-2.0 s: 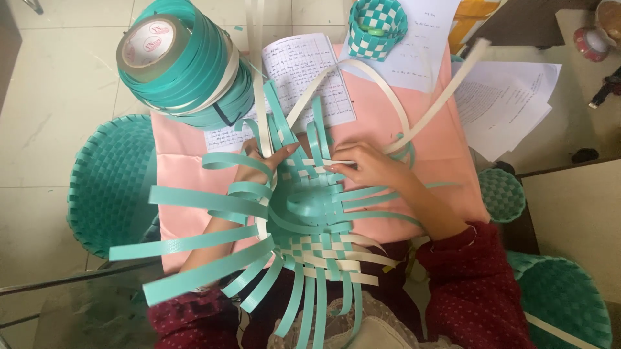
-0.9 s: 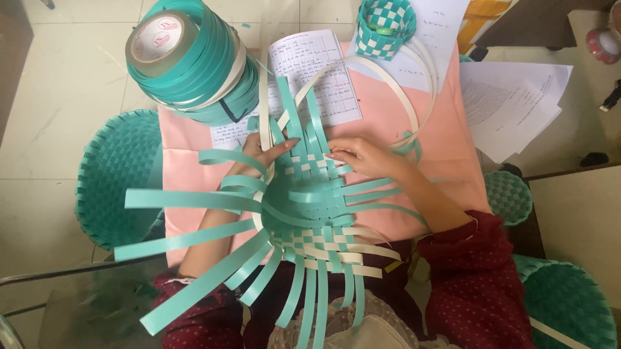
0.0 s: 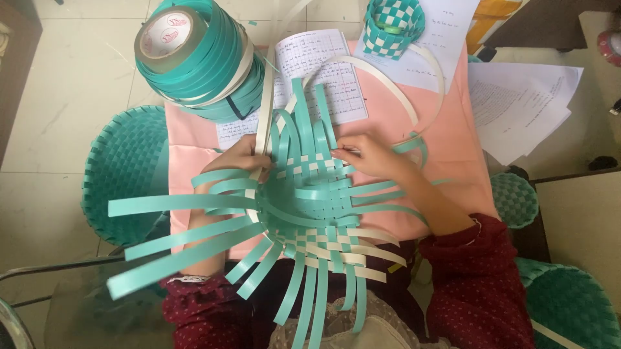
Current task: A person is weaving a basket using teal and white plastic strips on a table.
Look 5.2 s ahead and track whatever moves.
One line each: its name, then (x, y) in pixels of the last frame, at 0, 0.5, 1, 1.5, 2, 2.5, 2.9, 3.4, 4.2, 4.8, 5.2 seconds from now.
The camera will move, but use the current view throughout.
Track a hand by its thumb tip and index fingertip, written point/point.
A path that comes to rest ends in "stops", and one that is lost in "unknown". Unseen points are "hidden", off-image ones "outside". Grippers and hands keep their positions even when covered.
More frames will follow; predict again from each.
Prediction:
left hand: (272, 167)/(271, 168) (275, 169)/(275, 169) (276, 165)/(279, 159) (278, 166)/(282, 157) (281, 168)/(288, 147) (285, 162)/(281, 153) (280, 156)/(282, 147) (291, 150)/(286, 144) (293, 154)/(296, 156) (294, 154)/(295, 151) (291, 151)/(294, 151)
right hand: (337, 153)/(343, 158) (339, 155)/(334, 129) (340, 153)/(339, 144) (346, 147)/(343, 109) (332, 130)/(345, 104) (297, 173)/(286, 155) (297, 172)/(290, 154) (301, 168)/(290, 153) (300, 170)/(299, 158) (304, 167)/(299, 155) (307, 165)/(298, 154)

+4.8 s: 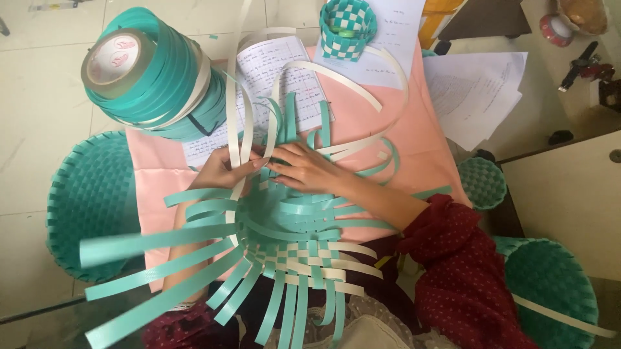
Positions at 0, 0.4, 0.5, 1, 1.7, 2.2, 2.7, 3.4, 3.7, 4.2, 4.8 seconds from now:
left hand: (263, 165)/(263, 161) (259, 162)/(262, 162) (260, 165)/(262, 164) (265, 164)/(268, 164) (265, 160)/(267, 160) (264, 161)/(265, 157) (262, 165)/(263, 158) (268, 169)/(265, 153) (270, 167)/(261, 157) (261, 158)/(254, 154) (267, 176)/(254, 174)
right hand: (275, 176)/(269, 165) (277, 174)/(267, 164) (278, 173)/(267, 163) (282, 171)/(269, 164) (281, 172)/(267, 163) (280, 170)/(267, 162) (282, 169)/(274, 162) (283, 169)/(274, 160) (284, 168)/(273, 158) (283, 170)/(271, 157) (280, 165)/(269, 154)

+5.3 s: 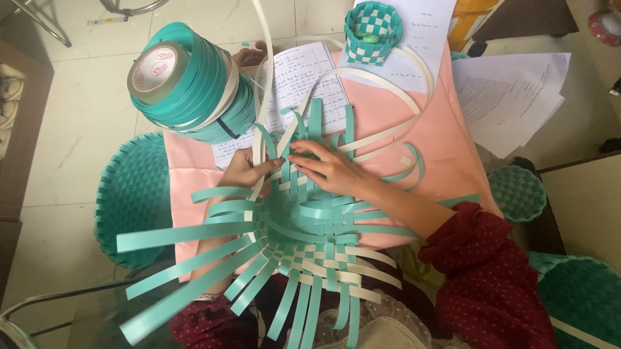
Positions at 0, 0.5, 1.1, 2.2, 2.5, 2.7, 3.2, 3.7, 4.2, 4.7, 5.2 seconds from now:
left hand: (282, 165)/(272, 174) (277, 153)/(271, 171) (281, 156)/(272, 168) (274, 152)/(262, 173) (284, 178)/(271, 170) (277, 184)/(276, 168) (263, 172)/(271, 159) (265, 178)/(268, 160) (269, 177)/(270, 175) (271, 167)/(270, 166) (274, 166)/(274, 158)
right hand: (301, 167)/(288, 158) (300, 166)/(286, 158) (299, 167)/(285, 157) (299, 167)/(287, 158) (299, 168)/(287, 157) (299, 168)/(286, 157) (299, 167)/(287, 158) (292, 177)/(280, 172) (295, 171)/(281, 165) (293, 177)/(279, 169) (290, 188)/(276, 172)

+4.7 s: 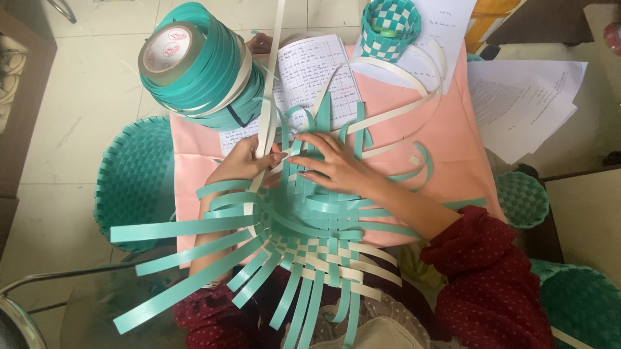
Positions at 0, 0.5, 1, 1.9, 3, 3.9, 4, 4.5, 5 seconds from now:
left hand: (283, 158)/(281, 157) (286, 158)/(286, 150) (288, 156)/(289, 151) (300, 155)/(297, 156) (296, 149)/(295, 158) (292, 144)/(293, 156) (291, 144)/(292, 154) (291, 141)/(290, 159) (294, 144)/(290, 162)
right hand: (304, 170)/(290, 161) (300, 181)/(287, 164) (303, 181)/(286, 165) (298, 176)/(298, 170) (305, 178)/(312, 174) (339, 134)/(347, 118) (334, 138)/(351, 126) (382, 101)/(401, 95) (407, 72)/(450, 46)

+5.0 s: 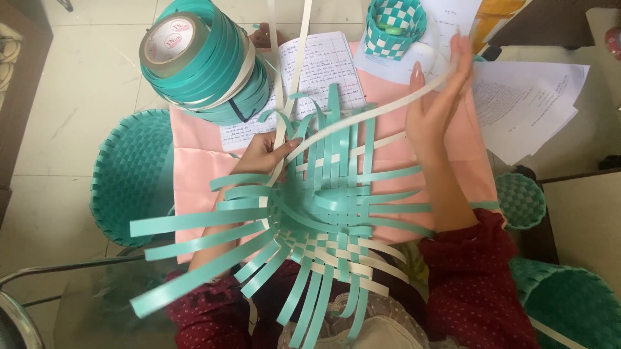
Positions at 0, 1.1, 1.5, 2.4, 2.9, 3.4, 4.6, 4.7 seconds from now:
left hand: (299, 140)/(294, 158) (293, 139)/(289, 141) (301, 151)/(292, 153) (288, 129)/(283, 113) (275, 124)/(264, 127) (259, 113)/(281, 122) (304, 147)/(280, 142) (305, 147)/(278, 142)
right hand: (415, 70)/(461, 44) (358, 170)/(370, 165) (358, 170)/(364, 161) (360, 170)/(365, 161) (360, 169)/(364, 161) (360, 169)/(364, 161) (428, 167)/(441, 166) (437, 165)/(450, 164)

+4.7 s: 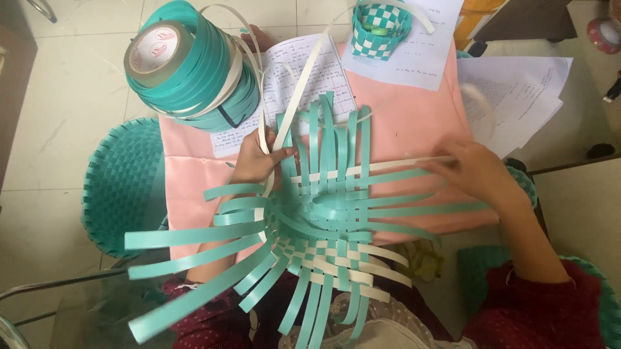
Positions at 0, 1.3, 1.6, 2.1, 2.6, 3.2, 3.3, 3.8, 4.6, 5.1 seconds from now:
left hand: (294, 151)/(266, 148) (297, 150)/(279, 148) (287, 137)/(283, 147) (284, 137)/(279, 132) (295, 141)/(290, 140) (292, 152)/(281, 127) (293, 152)/(287, 137) (293, 150)/(285, 140) (296, 157)/(287, 144) (292, 163)/(288, 164)
right hand: (425, 163)/(438, 162) (304, 166)/(306, 155) (304, 161)/(299, 150) (301, 165)/(293, 148) (304, 163)/(300, 147) (306, 165)/(300, 149) (306, 164)/(301, 150) (308, 157)/(304, 144) (304, 161)/(301, 145) (306, 157)/(314, 154)

